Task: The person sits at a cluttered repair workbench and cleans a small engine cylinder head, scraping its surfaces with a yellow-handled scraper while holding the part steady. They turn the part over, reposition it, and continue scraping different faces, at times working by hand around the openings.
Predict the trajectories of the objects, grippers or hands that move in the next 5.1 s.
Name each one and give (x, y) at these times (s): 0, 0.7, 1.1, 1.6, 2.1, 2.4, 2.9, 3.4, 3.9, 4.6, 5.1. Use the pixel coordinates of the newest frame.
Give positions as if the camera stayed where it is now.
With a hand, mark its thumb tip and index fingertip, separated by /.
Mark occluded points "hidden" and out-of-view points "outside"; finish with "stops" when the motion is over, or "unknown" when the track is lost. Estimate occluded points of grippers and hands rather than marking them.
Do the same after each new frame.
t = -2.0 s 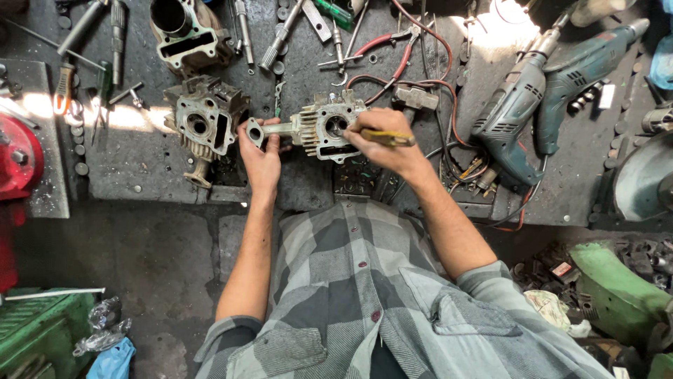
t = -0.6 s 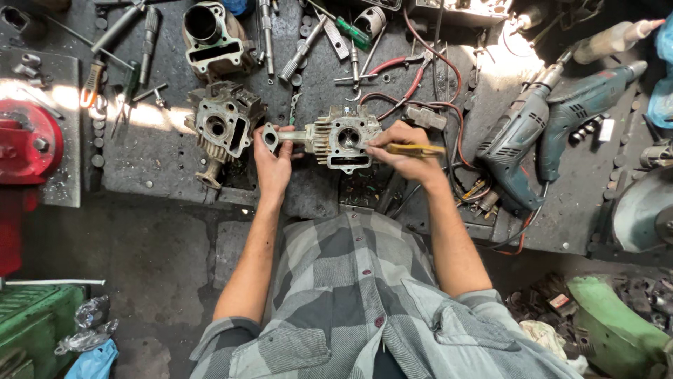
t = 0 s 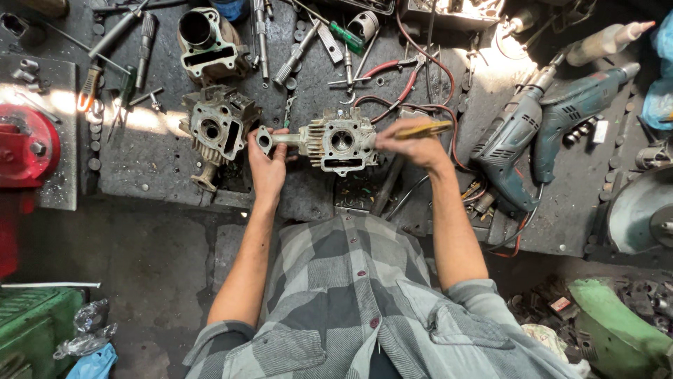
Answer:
cylinder head with curved intake pipe: (332, 141) (331, 143) (333, 144) (349, 138) (330, 137) (355, 142) (354, 132) (358, 142) (317, 110) (315, 120) (316, 121)
yellow-handled scraper: (419, 130) (414, 129) (473, 124) (446, 163) (413, 165) (400, 161) (396, 172) (384, 179) (371, 160) (353, 175) (350, 173)
left hand: (284, 141)/(272, 127) (282, 141)/(270, 128) (278, 143)/(271, 134) (286, 89)/(324, 75) (362, 28)/(368, 52) (367, 129)/(370, 106) (356, 110)/(361, 95) (356, 125)/(355, 119) (310, 82)/(307, 79) (349, 171)/(326, 114) (340, 159)/(328, 111)
right hand: (380, 136)/(380, 129) (393, 140)/(379, 130) (444, 101)/(449, 98) (428, 192)/(453, 126) (412, 147)/(409, 133) (396, 152)/(398, 137) (379, 178)/(375, 170) (373, 183)/(378, 175) (363, 162)/(368, 155) (343, 173)/(346, 168) (341, 168)/(346, 168)

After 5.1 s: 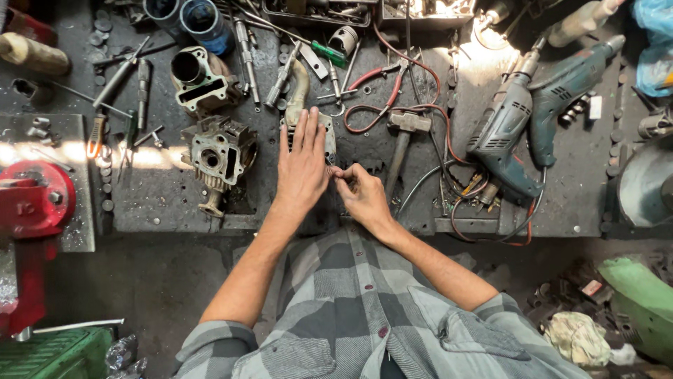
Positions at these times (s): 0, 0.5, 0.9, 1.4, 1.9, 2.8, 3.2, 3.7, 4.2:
yellow-handled scraper: (348, 182) (354, 183) (348, 187) (351, 191) (370, 167) (355, 182) (356, 184) (356, 187) (357, 179)
left hand: (337, 170)/(318, 125) (341, 171)/(316, 121) (335, 182)/(321, 131) (340, 177)/(317, 129) (324, 181)/(319, 126) (340, 172)/(323, 122) (342, 175)/(329, 136) (340, 174)/(329, 140) (342, 168)/(328, 135)
right hand: (338, 179)/(343, 178) (341, 179)/(345, 179) (337, 185)/(340, 183) (343, 195)/(342, 180) (365, 171)/(368, 163) (341, 178)/(347, 177) (341, 182)/(348, 181) (345, 182)/(352, 181) (345, 174)/(353, 175)

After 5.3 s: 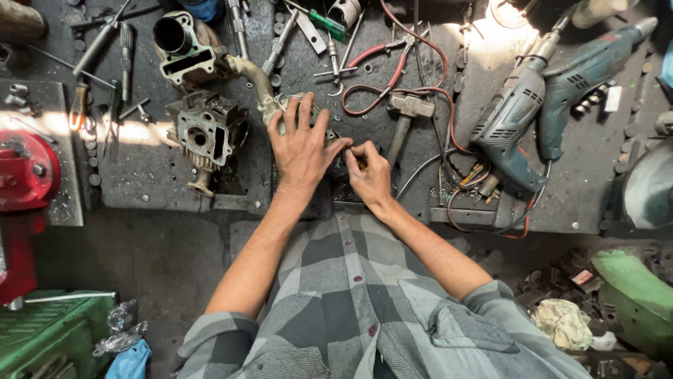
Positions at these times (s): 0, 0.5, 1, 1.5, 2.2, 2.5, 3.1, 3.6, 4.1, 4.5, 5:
yellow-handled scraper: (359, 160) (354, 161) (355, 161) (358, 157) (362, 149) (373, 140) (344, 114) (340, 114) (346, 100) (392, 79) (349, 118)
left hand: (346, 142)/(324, 115) (339, 148)/(320, 100) (341, 151)/(324, 114) (342, 149)/(323, 115) (348, 143)/(319, 105) (347, 128)/(315, 99) (334, 138)/(316, 93) (337, 135)/(311, 92) (340, 138)/(312, 92) (344, 136)/(311, 92) (339, 143)/(312, 96)
right hand: (346, 151)/(355, 151) (341, 153)/(351, 153) (339, 153)/(350, 155) (341, 151)/(351, 153) (346, 145)/(356, 144) (360, 124)/(366, 125) (317, 116)/(322, 111) (323, 109)/(323, 105) (325, 86)/(330, 85) (375, 55)/(375, 44) (323, 116)/(322, 115)

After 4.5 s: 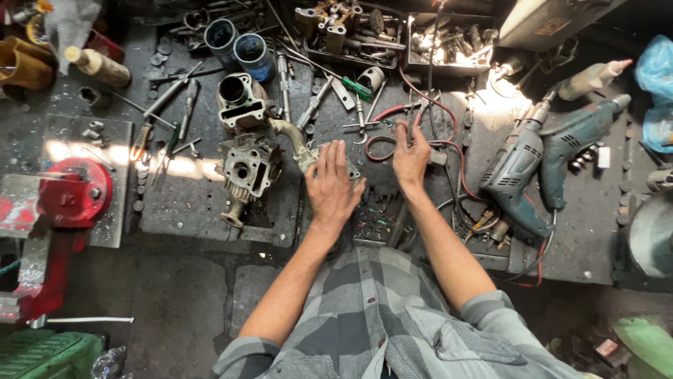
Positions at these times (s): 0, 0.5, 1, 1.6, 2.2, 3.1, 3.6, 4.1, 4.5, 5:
cylinder head with curved intake pipe: (328, 168) (328, 169) (325, 168) (327, 168) (329, 163) (353, 207) (364, 181) (334, 200) (341, 208) (341, 203)
yellow-handled scraper: (409, 135) (370, 166) (365, 166) (371, 164) (368, 151) (391, 161) (405, 168) (405, 190) (387, 209) (396, 197)
left hand: (364, 182)/(340, 142) (359, 188)/(340, 145) (357, 187)/(338, 145) (358, 186)/(337, 144) (359, 178)/(340, 131) (353, 221)/(332, 194) (372, 201)/(331, 163) (337, 221)/(310, 181) (364, 228)/(334, 174) (376, 200)/(345, 173)
right hand: (396, 115)/(395, 107) (348, 163)/(346, 162) (351, 166)/(351, 155) (350, 161)/(347, 158) (354, 150)/(356, 140) (354, 172)/(338, 161) (398, 166)/(401, 151) (400, 198)/(399, 182) (379, 216)/(379, 205) (383, 203)/(384, 194)

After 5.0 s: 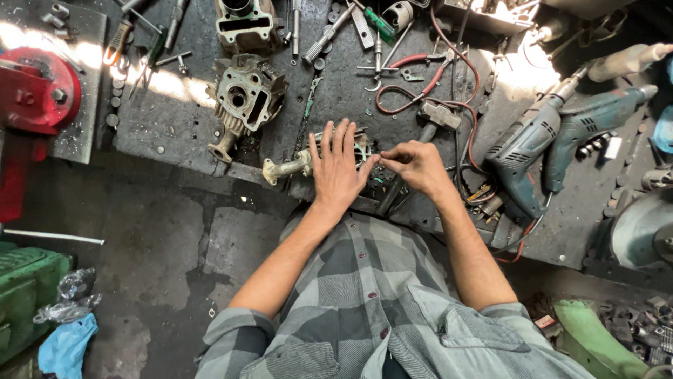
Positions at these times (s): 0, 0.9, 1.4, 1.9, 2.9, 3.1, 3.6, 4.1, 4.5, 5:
yellow-handled scraper: (397, 158) (369, 139) (409, 140) (407, 162) (368, 173) (364, 188) (364, 199) (362, 202) (370, 199) (370, 200)
left hand: (377, 157)/(349, 123) (354, 142)/(333, 117) (342, 154)/(360, 139) (342, 113)/(330, 62) (348, 171)/(326, 130) (348, 180)/(331, 133) (351, 186)/(335, 143) (355, 188)/(337, 146) (352, 190)/(344, 144) (352, 187)/(344, 144)
right hand: (382, 162)/(386, 152) (362, 138)/(362, 134) (402, 135)/(405, 134) (399, 160)/(403, 154) (355, 176)/(362, 169) (351, 186)/(360, 182) (349, 191)/(358, 194) (351, 194)/(359, 196) (354, 193)/(359, 186) (353, 192)/(358, 185)

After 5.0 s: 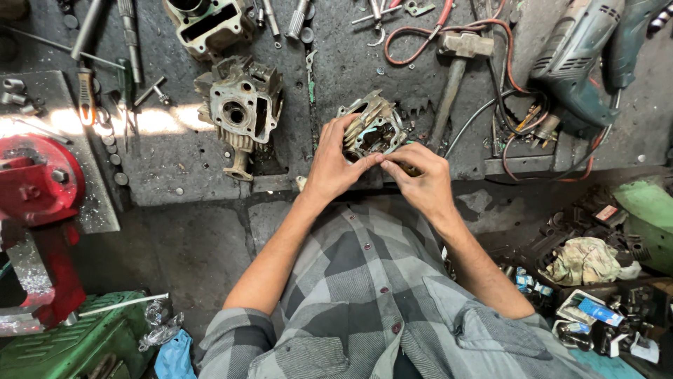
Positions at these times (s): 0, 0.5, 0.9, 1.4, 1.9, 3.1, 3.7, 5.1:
left hand: (381, 158)/(357, 113) (380, 157)/(355, 122) (385, 145)/(350, 126) (377, 165)/(360, 113) (380, 158)/(357, 119) (378, 163)/(361, 123) stops

